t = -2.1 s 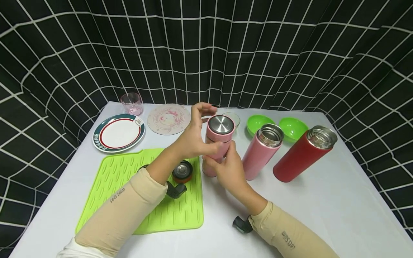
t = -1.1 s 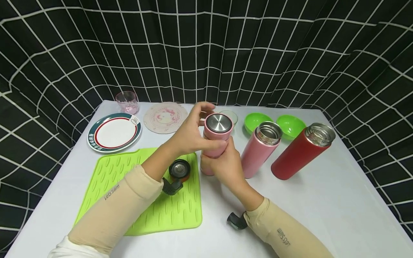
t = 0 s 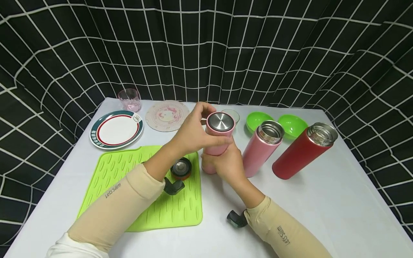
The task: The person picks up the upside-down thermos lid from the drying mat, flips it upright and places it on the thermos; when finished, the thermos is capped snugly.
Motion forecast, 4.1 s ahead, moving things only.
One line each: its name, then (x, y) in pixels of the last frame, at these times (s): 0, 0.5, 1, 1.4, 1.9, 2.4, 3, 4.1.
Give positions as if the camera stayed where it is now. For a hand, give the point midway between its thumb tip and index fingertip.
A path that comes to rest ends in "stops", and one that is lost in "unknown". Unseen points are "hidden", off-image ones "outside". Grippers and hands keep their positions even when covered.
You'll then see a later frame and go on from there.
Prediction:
pink thermos lid with steel top: (142, 168) (142, 168) (142, 168) (142, 168) (142, 168) (141, 170) (181, 190) (201, 185)
left hand: (226, 125) (228, 125) (230, 128) (229, 129) (180, 137) (149, 171) (186, 189) (209, 187)
right hand: (214, 147) (215, 146) (214, 147) (214, 145) (217, 161) (218, 183) (191, 195) (259, 157)

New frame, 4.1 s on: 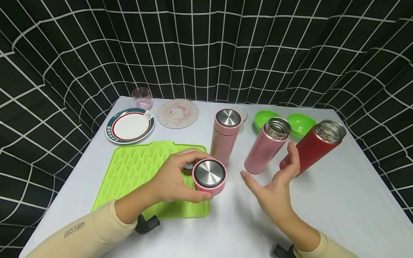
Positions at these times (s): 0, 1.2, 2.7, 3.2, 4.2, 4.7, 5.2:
pink thermos lid with steel top: (209, 176) (259, 165) (258, 168) (258, 167) (257, 169) (260, 171) (262, 169)
pink thermos bottle: (266, 147) (242, 191) (243, 188) (243, 188) (243, 188) (243, 190) (244, 192)
left hand: (217, 180) (262, 169) (260, 168) (258, 168) (261, 168) (264, 173) (261, 170)
right hand: (265, 153) (237, 195) stops

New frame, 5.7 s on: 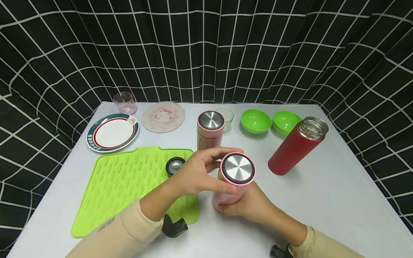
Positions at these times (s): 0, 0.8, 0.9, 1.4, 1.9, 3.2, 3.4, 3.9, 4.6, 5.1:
pink thermos lid with steel top: (237, 171) (235, 173) (236, 174) (238, 173) (259, 141) (257, 122) stops
red thermos lid with steel top: (175, 167) (175, 167) (175, 167) (175, 167) (175, 167) (209, 210) (210, 210) (217, 194) (196, 178) (228, 165)
pink thermos bottle: (228, 193) (226, 197) (226, 198) (228, 197) (249, 165) (242, 148) stops
red thermos bottle: (297, 146) (297, 146) (297, 146) (297, 146) (297, 146) (297, 146) (297, 146) (297, 146) (294, 147) (246, 186)
left hand: (243, 170) (247, 174) (247, 173) (246, 175) (196, 159) (211, 210) (214, 208) (223, 196) (203, 182) (233, 170)
right hand: (223, 197) (223, 198) (223, 197) (224, 198) (244, 172) (217, 201) (216, 201) (230, 203) (291, 154) (240, 189)

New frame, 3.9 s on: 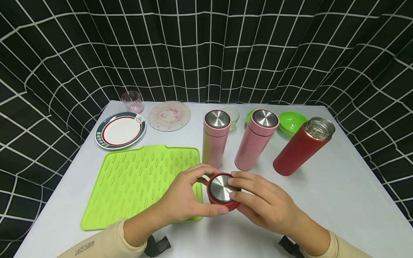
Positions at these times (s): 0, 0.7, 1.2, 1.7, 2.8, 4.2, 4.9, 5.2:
red thermos lid with steel top: (223, 191) (201, 175) (234, 162) (243, 160) stops
red thermos bottle: (303, 147) (300, 147) (252, 184) (233, 186) stops
left hand: (229, 194) (209, 179) (239, 167) (250, 162) stops
right hand: (236, 200) (297, 154) (245, 188) (231, 191) stops

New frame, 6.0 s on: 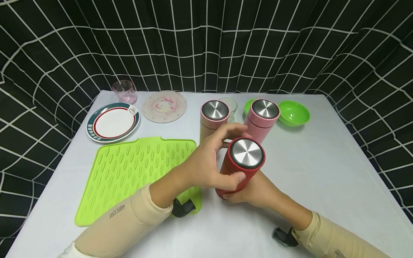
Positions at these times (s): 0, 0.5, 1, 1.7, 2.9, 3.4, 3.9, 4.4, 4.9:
red thermos lid with steel top: (246, 156) (246, 156) (246, 156) (245, 157) (246, 157) (247, 157) (247, 158) (272, 207) hidden
red thermos bottle: (233, 179) (233, 178) (232, 179) (233, 179) (232, 181) (232, 181) (234, 184) (242, 218) hidden
left hand: (252, 154) (253, 158) (252, 156) (251, 157) (254, 158) (256, 158) (260, 164) (268, 202) unknown
right hand: (228, 187) (230, 186) (228, 186) (229, 187) (229, 185) (231, 185) (231, 191) (241, 224) unknown

